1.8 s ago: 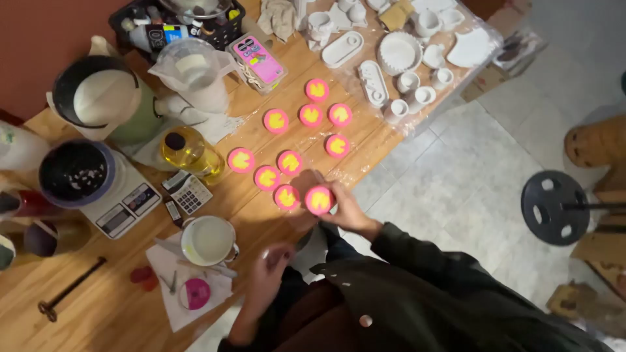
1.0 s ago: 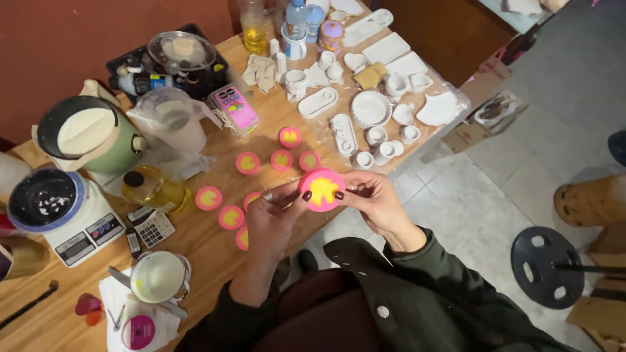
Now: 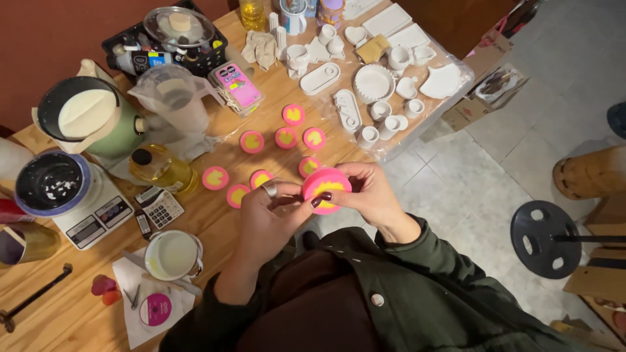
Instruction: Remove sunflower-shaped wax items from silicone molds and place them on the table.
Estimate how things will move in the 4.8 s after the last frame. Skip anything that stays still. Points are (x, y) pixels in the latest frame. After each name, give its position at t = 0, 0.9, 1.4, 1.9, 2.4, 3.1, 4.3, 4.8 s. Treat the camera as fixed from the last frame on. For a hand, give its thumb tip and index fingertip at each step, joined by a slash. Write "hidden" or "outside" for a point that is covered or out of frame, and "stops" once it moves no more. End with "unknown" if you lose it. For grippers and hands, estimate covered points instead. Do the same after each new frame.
pink silicone mold: (327, 191) (324, 204) (324, 201) (326, 184) (328, 187) (329, 192) (329, 185) (326, 174)
yellow wax sunflower: (328, 192) (325, 207) (325, 204) (328, 187) (329, 189) (328, 195) (329, 187) (327, 176)
left hand: (312, 202)/(307, 193) (308, 204)/(305, 195) (302, 196)/(303, 198) (308, 194)/(303, 182) (303, 190)/(307, 186) (307, 187)/(307, 190) (308, 182)/(305, 176) (308, 179)/(305, 175)
right hand: (328, 196)/(325, 183) (327, 211)/(324, 196) (329, 207)/(325, 189) (325, 192)/(318, 180) (331, 195)/(326, 177) (332, 203)/(322, 172) (330, 192)/(321, 176) (321, 182)/(317, 165)

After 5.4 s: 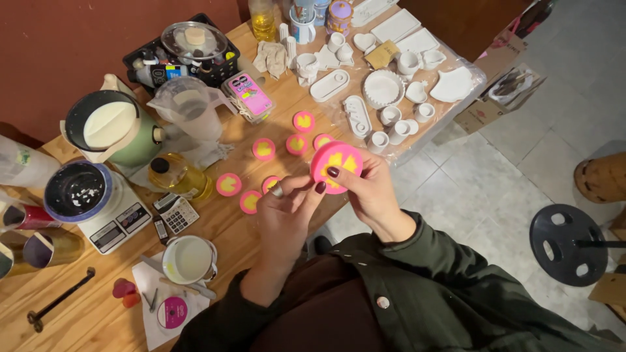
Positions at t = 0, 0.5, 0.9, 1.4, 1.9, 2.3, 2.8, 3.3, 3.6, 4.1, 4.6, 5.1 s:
pink silicone mold: (336, 167) (332, 185) (330, 183) (328, 188) (316, 193) (315, 189) (309, 177) (303, 178) (306, 163) (306, 163) (299, 155) (302, 167)
yellow wax sunflower: (338, 168) (331, 186) (331, 185) (330, 190) (316, 195) (315, 191) (309, 178) (303, 179) (306, 164) (306, 165) (299, 155) (302, 169)
left hand: (318, 188)/(314, 179) (303, 179)/(308, 177) (313, 183)/(311, 174) (311, 187)/(313, 182) (287, 185)/(290, 177) (287, 187)/(291, 180) (288, 181)/(283, 166) (283, 174)/(286, 163) (284, 170)/(287, 155) (284, 161)/(286, 151) (279, 164)/(282, 155) (285, 158)/(280, 146)
right hand: (334, 173)/(329, 156) (332, 194)/(327, 175) (335, 190)/(334, 169) (333, 197)/(328, 173) (343, 195)/(333, 179) (341, 185)/(329, 174) (331, 180)/(323, 173) (325, 171)/(314, 168) (328, 153)/(318, 151) (326, 152)/(318, 147) (323, 146)/(314, 141) (318, 156)/(310, 150)

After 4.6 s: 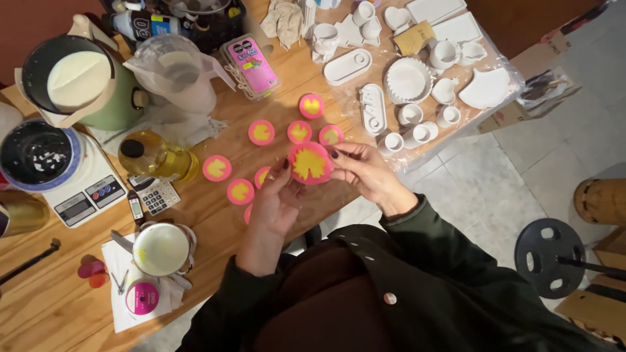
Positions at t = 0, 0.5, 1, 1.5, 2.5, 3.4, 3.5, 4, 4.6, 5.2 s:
pink silicone mold: (310, 163) (312, 181) (316, 182) (310, 161) (300, 159) (255, 178) (248, 195) (236, 226) (278, 217) (360, 204)
yellow wax sunflower: (310, 163) (312, 183) (316, 183) (316, 168) (345, 159) (349, 123) (318, 111) (270, 111) (283, 108) (283, 108)
left hand: (285, 170)/(290, 158) (294, 170)/(290, 152) (291, 177)/(297, 159) (297, 169)/(282, 155) (285, 165)/(266, 154) (235, 184)/(226, 178) (229, 205)/(219, 199) (216, 237)/(212, 231) (256, 225)/(254, 218) (209, 267)/(220, 265)
right hand: (338, 159)/(329, 149) (332, 173)/(324, 164) (339, 165)/(325, 157) (312, 187)/(324, 146) (348, 176)/(351, 138) (368, 115)/(352, 114) (335, 106)/(329, 107) (266, 99)/(263, 93) (287, 216)/(284, 216) (371, 212)/(367, 212)

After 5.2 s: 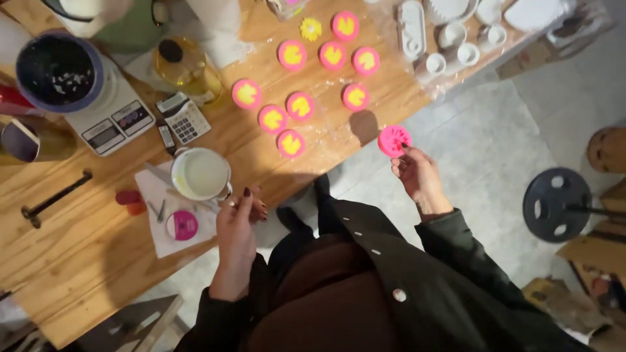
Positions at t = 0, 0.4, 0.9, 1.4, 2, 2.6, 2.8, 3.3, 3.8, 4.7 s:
pink silicone mold: (394, 141) (404, 163) (386, 141) (324, 92) (336, 85) stops
pink silicone mold with yellow wax: (355, 96) (355, 96) (355, 96) (355, 96) (351, 101) (384, 93) (388, 84) (392, 94) (395, 103) (401, 107)
left hand: (245, 192)/(255, 192) (220, 231)/(228, 227) (248, 200)/(254, 197) (269, 162)/(273, 166) (275, 142)/(278, 145) (371, 95)/(369, 80) (376, 89)/(368, 67) (384, 104)/(379, 92) (388, 108)/(392, 93) (394, 84)/(391, 86)
right hand: (408, 148)/(402, 148) (418, 173)/(412, 169) (401, 148)/(398, 147) (332, 93)/(335, 80) (349, 111)/(349, 81) (410, 89)/(403, 63) (401, 95)/(396, 71) (403, 99)/(395, 82) (408, 106)/(398, 92) (410, 111)/(405, 87)

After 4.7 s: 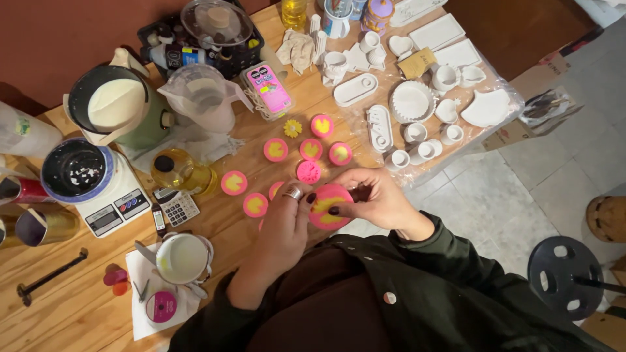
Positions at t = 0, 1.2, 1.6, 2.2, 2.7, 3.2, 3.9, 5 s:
pink silicone mold with yellow wax: (331, 206) (332, 200) (332, 199) (332, 193) (330, 183) (334, 199) (326, 175) (331, 198)
left hand: (310, 196)/(311, 196) (309, 187)/(314, 189) (324, 187)/(313, 184) (309, 183)/(313, 191) (309, 183)/(308, 179) (315, 186)/(317, 192) (302, 175)/(303, 174) (317, 182)/(315, 187)
right hand: (336, 211)/(329, 192) (334, 210)/(328, 182) (334, 211)/(320, 178) (333, 204)/(327, 182) (331, 190)/(331, 168) (339, 206)/(322, 172) (331, 188)/(327, 166) (340, 205)/(334, 181)

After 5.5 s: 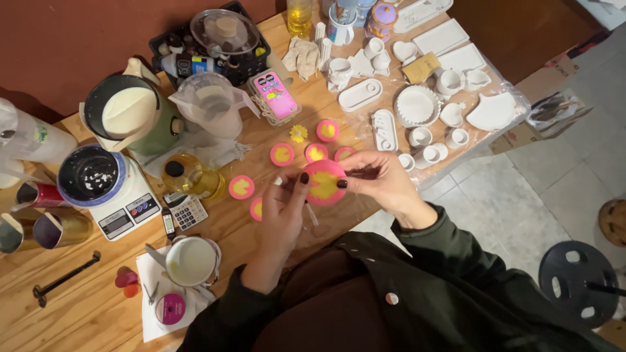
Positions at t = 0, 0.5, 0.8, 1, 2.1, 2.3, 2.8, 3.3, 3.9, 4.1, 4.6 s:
pink silicone mold with yellow wax: (324, 183) (323, 196) (318, 180) (316, 175) (318, 177) (319, 186) (320, 206) (320, 189) (326, 195) (321, 185) (339, 195)
left hand: (304, 180)/(308, 178) (295, 184)/(307, 175) (295, 182)/(301, 170) (293, 181)/(295, 168) (290, 183)/(291, 170) (297, 183)/(295, 164) (299, 186)/(306, 172) (294, 182)/(293, 165) (301, 185)/(306, 175) (294, 181)/(291, 171) (318, 178)/(318, 172)
right hand: (342, 187)/(336, 167) (350, 184)/(339, 175) (345, 171)/(336, 163) (342, 182)/(334, 168) (346, 182)/(332, 171) (345, 188)/(336, 172) (342, 202)/(329, 194) (345, 190)/(335, 176) (349, 194)/(336, 185) (346, 183)/(333, 169) (361, 182)/(347, 170)

